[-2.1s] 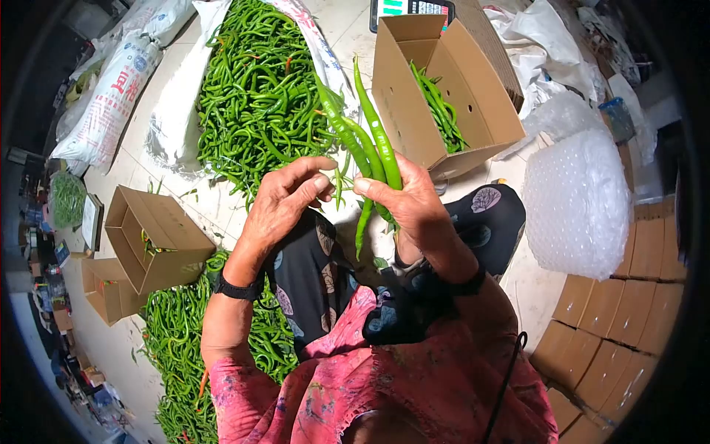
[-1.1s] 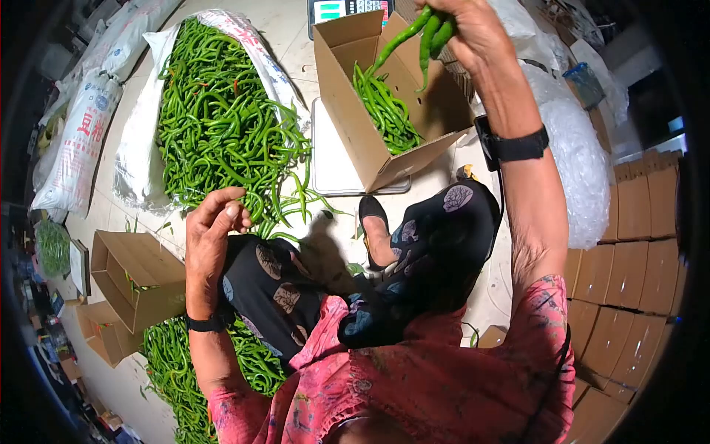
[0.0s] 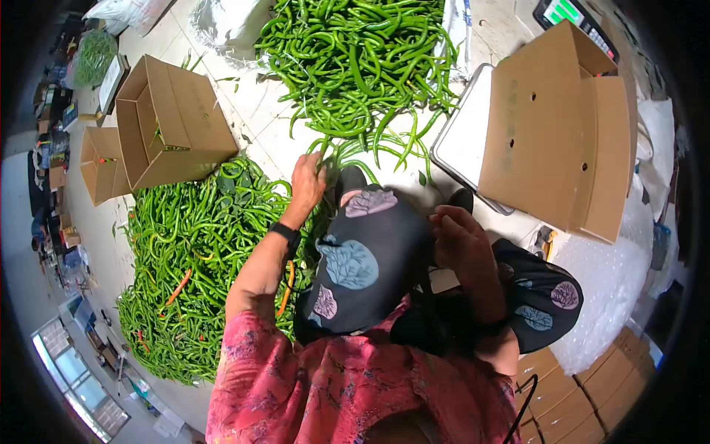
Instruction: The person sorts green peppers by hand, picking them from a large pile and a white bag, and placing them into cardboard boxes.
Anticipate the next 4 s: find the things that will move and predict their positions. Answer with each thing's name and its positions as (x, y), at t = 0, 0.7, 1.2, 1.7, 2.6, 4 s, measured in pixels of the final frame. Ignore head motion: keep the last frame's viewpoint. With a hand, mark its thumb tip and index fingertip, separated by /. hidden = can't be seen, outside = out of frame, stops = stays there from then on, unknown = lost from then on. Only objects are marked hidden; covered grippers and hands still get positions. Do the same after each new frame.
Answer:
bunch of long green peppers: hidden (406, 160) (416, 175) (403, 172) (407, 179) (401, 178)
left hand: (323, 169)/(322, 156) (380, 190)/(392, 184) (264, 64)/(268, 50) (268, 126)/(271, 117) (156, 258)/(149, 251) (260, 192)/(257, 183)
right hand: (448, 219)/(439, 212) (417, 171)/(410, 166) (415, 180)/(412, 175) (401, 176)/(400, 176) (403, 185)/(402, 183) (402, 195)/(396, 189)

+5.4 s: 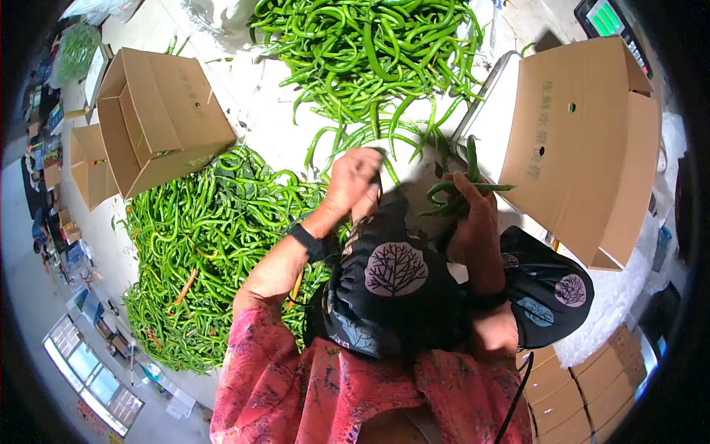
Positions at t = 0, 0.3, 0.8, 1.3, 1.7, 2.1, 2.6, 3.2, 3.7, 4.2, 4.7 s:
bunch of long green peppers: (464, 186) (463, 182) (465, 180) (461, 185) (461, 181) (462, 181) (476, 205) (650, 273) (638, 205) (626, 228) (648, 198)
handful of curved green peppers: hidden hidden hidden (356, 146) (363, 144) (367, 141) (323, 119) (563, 277) (480, 217) (511, 197) (459, 244)
green pepper: (486, 186) (484, 176) (485, 167) (482, 172) (475, 166) (477, 168) hidden hidden hidden hidden hidden
left hand: (373, 165)/(375, 160) (351, 132)/(343, 123) (366, 121)/(367, 125) (314, 149)/(309, 140) (358, 154)/(352, 136) (359, 152)/(355, 140) (323, 159)/(319, 153) (578, 346)/(571, 307) (540, 236)/(530, 226) (543, 265)/(530, 230) (531, 249)/(539, 210)
right hand: (451, 184)/(449, 177) (454, 178)/(453, 177) (453, 178)/(455, 175) (444, 192)/(449, 184) (442, 190)/(446, 185) (444, 191)/(448, 188) (472, 205)/(464, 190) (654, 299)/(668, 203) (656, 186)/(646, 152) (618, 238)/(615, 175) (654, 195)/(649, 159)

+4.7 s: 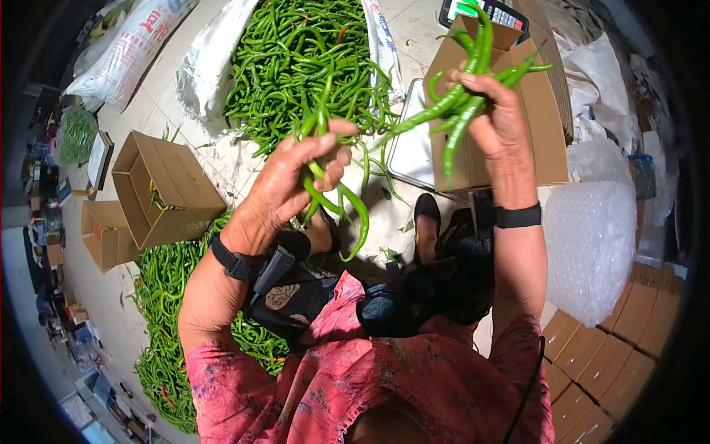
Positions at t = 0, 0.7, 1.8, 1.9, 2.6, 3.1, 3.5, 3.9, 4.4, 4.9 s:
bunch of long green peppers: (470, 89) (407, 131) (419, 132) (428, 127) (428, 140) (461, 134) (428, 122) (397, 109) (531, 61) (560, 46)
handful of curved green peppers: (322, 166) (297, 136) (296, 111) (242, 108) (249, 154) (398, 146) hidden hidden hidden hidden
left hand: (330, 137)/(350, 131) (311, 126)/(330, 95) (320, 143)/(313, 128) (267, 129)/(262, 116) (256, 155)/(278, 105) (424, 124)/(430, 118) (439, 159)/(424, 140) (392, 107)/(400, 93) (523, 46)/(522, 41) (562, 59)/(554, 42)
right hand: (464, 81)/(455, 68) (396, 147)/(381, 126) (397, 143)/(388, 126) (408, 136)/(399, 119) (413, 135)/(402, 122) (439, 147)/(428, 119) (447, 114)/(416, 109) (561, 115)/(535, 99) (609, 165)/(601, 151) (599, 176)/(599, 170)

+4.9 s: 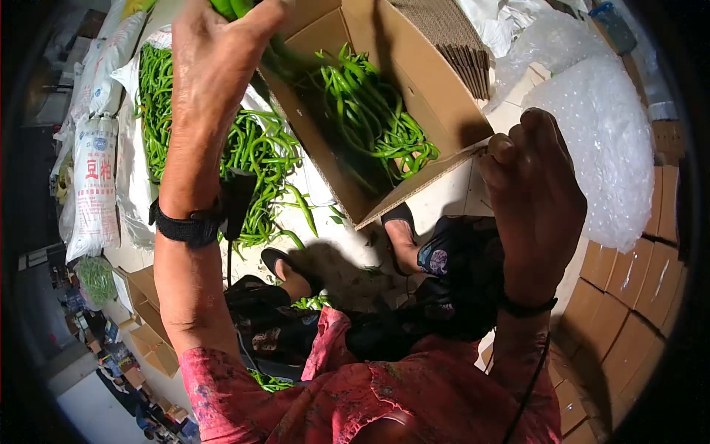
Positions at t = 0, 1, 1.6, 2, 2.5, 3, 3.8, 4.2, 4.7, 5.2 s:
bunch of long green peppers: (238, 11) (335, 116) hidden hidden hidden hidden hidden hidden hidden hidden
few slender green peppers: hidden hidden hidden (286, 212) (300, 219) (175, 259) (204, 295) (226, 255) (231, 282) (237, 287)
straight green pepper: hidden hidden hidden hidden hidden hidden hidden (198, 288) (219, 287) (199, 290)
left hand: (285, 7)/outside (223, 230)/(223, 209) (292, 283)/(292, 267) (289, 240)/(290, 220) (305, 231)/(310, 223) (174, 267)/(177, 261) (212, 298)/(240, 284) (196, 271)/(219, 270) (205, 272)/(211, 261) (175, 287)/(174, 260)
right hand: (509, 144)/(508, 125) (501, 147)/(466, 137) (276, 276)/(276, 281) (273, 272)/(276, 275) (268, 268)/(273, 271) (240, 273)/(240, 266) (185, 286)/(194, 280) (210, 255)/(214, 249) (226, 297)/(213, 271) (228, 289)/(218, 273)

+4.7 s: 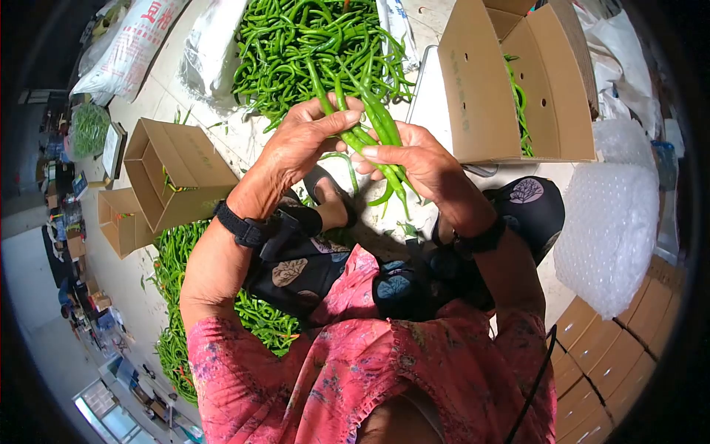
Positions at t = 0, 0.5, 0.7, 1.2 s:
few slender green peppers: (385, 139) (397, 146) (403, 141) (488, 100)
straight green pepper: (353, 139) (357, 120) (243, 69) hidden
left hand: (352, 112)/(358, 109) (336, 95)/(343, 71) (221, 63)/(219, 47) (214, 214)/(217, 212)
right hand: (371, 150)/(353, 120) (391, 140)/(369, 123) (398, 143)/(378, 122) (492, 92)/(467, 64)

